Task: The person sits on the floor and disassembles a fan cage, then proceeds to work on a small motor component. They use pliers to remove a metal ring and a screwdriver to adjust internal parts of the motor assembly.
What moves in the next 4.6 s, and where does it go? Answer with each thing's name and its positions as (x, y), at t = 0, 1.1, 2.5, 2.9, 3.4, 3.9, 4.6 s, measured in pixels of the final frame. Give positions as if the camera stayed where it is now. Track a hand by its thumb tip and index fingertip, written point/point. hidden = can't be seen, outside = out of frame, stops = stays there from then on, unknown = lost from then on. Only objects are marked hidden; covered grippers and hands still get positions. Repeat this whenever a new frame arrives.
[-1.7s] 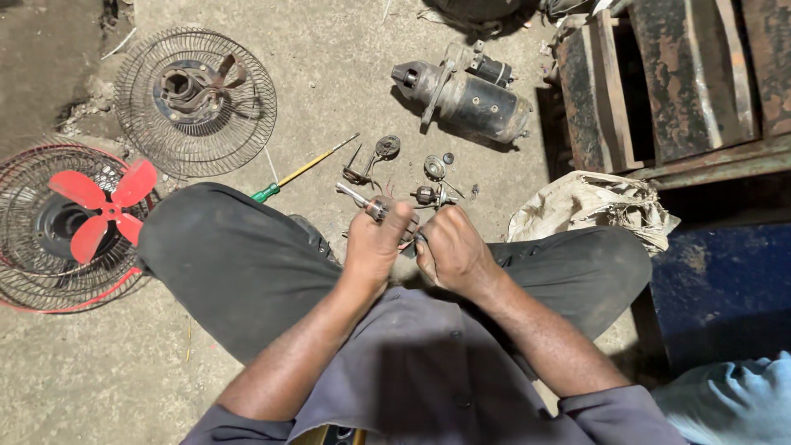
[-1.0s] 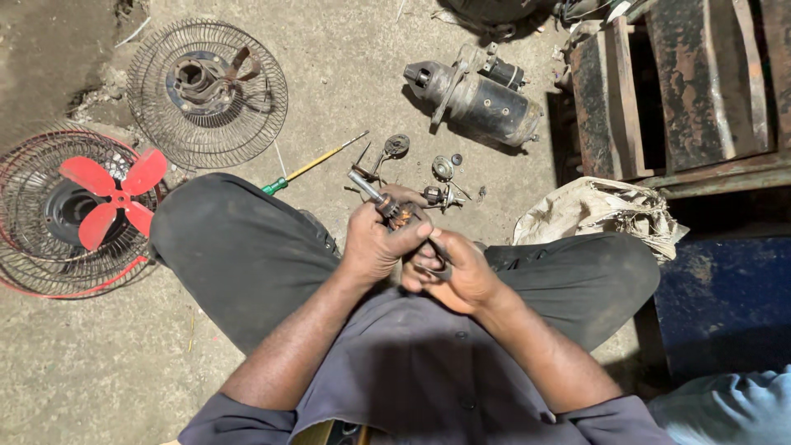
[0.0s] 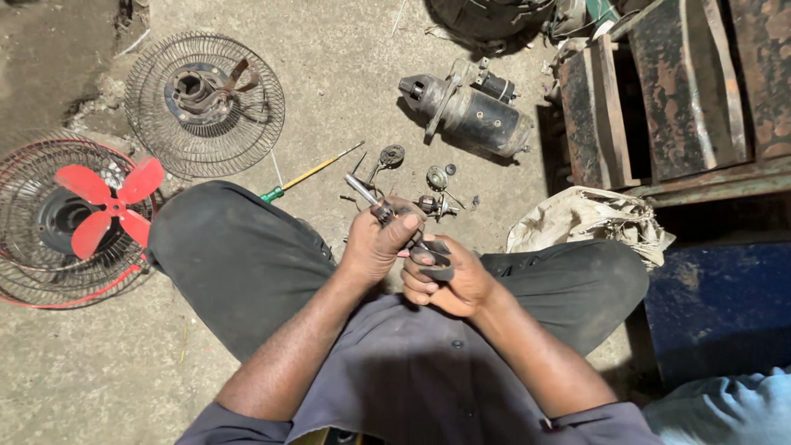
small motor armature with steel shaft: (391, 216) (397, 221) (425, 229) (427, 231) (427, 232) (432, 237) (427, 243)
small piece of dark sandpaper: (434, 258) (421, 248) (492, 219) (466, 262) (456, 238) (455, 244) (446, 239)
left hand: (411, 217)/(414, 218) (418, 208)/(417, 225) (441, 254)/(418, 212) (439, 256)/(431, 216) (433, 255)/(431, 213) (429, 256)/(442, 222) (431, 232)/(433, 237)
right hand: (421, 242)/(414, 258) (422, 247)/(427, 236) (494, 218)/(481, 208) (466, 234)/(462, 222) (476, 251)/(457, 227) (461, 238)/(457, 224) (448, 248)/(451, 238)

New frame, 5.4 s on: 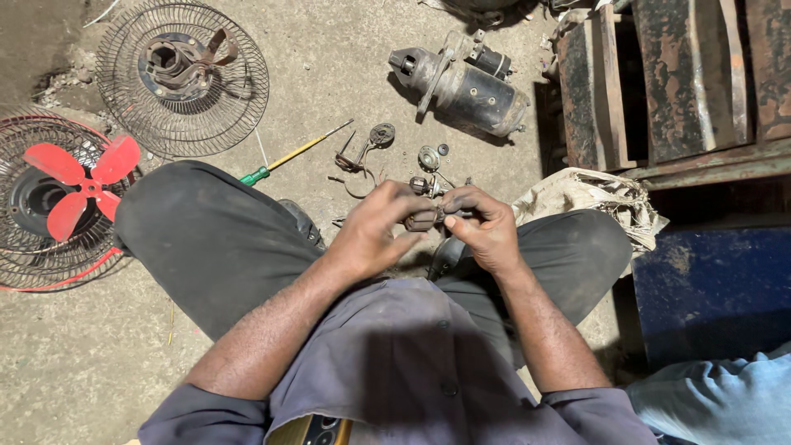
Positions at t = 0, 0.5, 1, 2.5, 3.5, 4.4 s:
left hand: (427, 222)/(414, 197) (425, 230)/(421, 195) (427, 223)/(423, 207) (433, 234)/(422, 212) (426, 213)/(428, 214) (425, 220)/(428, 216)

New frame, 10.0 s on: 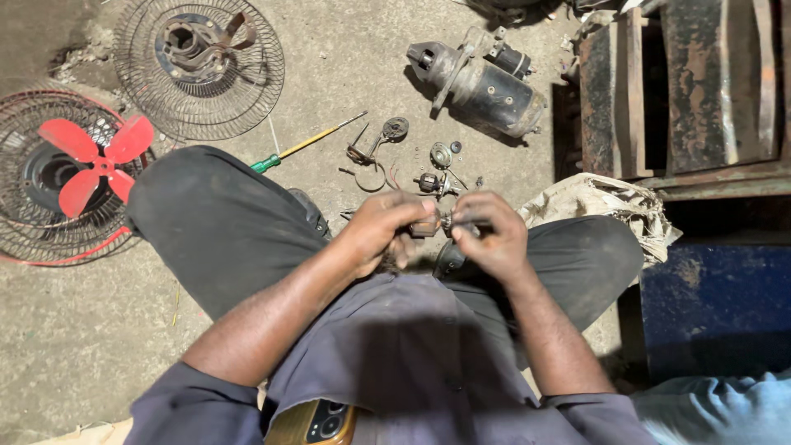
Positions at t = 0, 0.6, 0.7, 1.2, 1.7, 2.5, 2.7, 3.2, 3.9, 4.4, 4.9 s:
small motor armature with steel shaft: (426, 222) (426, 222) (433, 219) (432, 215) (429, 219) (427, 218) (422, 220) (419, 221) (407, 195) (401, 183) (408, 189)
small piece of dark sandpaper: (456, 235) (453, 238) (457, 244) (459, 240) (456, 243) (455, 244) (452, 239) (450, 232) (517, 156) (501, 154) (485, 153)
left hand: (432, 214)/(434, 208) (435, 225)/(430, 211) (439, 240)/(433, 210) (428, 220)/(426, 198) (433, 228)/(427, 200) (435, 234)/(430, 207) (433, 226)/(425, 207) (421, 203)/(425, 204) (395, 172)/(407, 190) (378, 155)/(406, 188) (394, 166)/(406, 187)
right hand: (457, 227)/(462, 216) (452, 230)/(458, 220) (454, 224)/(457, 212) (454, 219)/(459, 207) (450, 221)/(453, 209) (447, 222)/(451, 212) (447, 227)/(451, 216) (447, 227)/(452, 217) (511, 164)/(512, 151) (504, 167)/(501, 160) (483, 150)/(477, 139)

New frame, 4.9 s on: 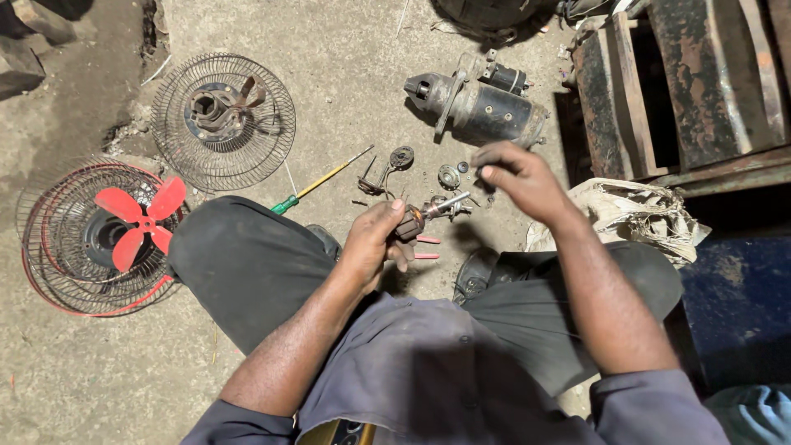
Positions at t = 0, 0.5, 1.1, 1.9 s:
small piece of dark sandpaper: (484, 179) (455, 207) (448, 215) (484, 192)
left hand: (395, 201)/(411, 219) (416, 230)/(412, 212) (420, 243)/(413, 212) (414, 236)/(408, 210)
right hand: (483, 177)/(475, 167) (450, 229)/(448, 212) (455, 236)/(442, 213) (489, 208)/(481, 173)

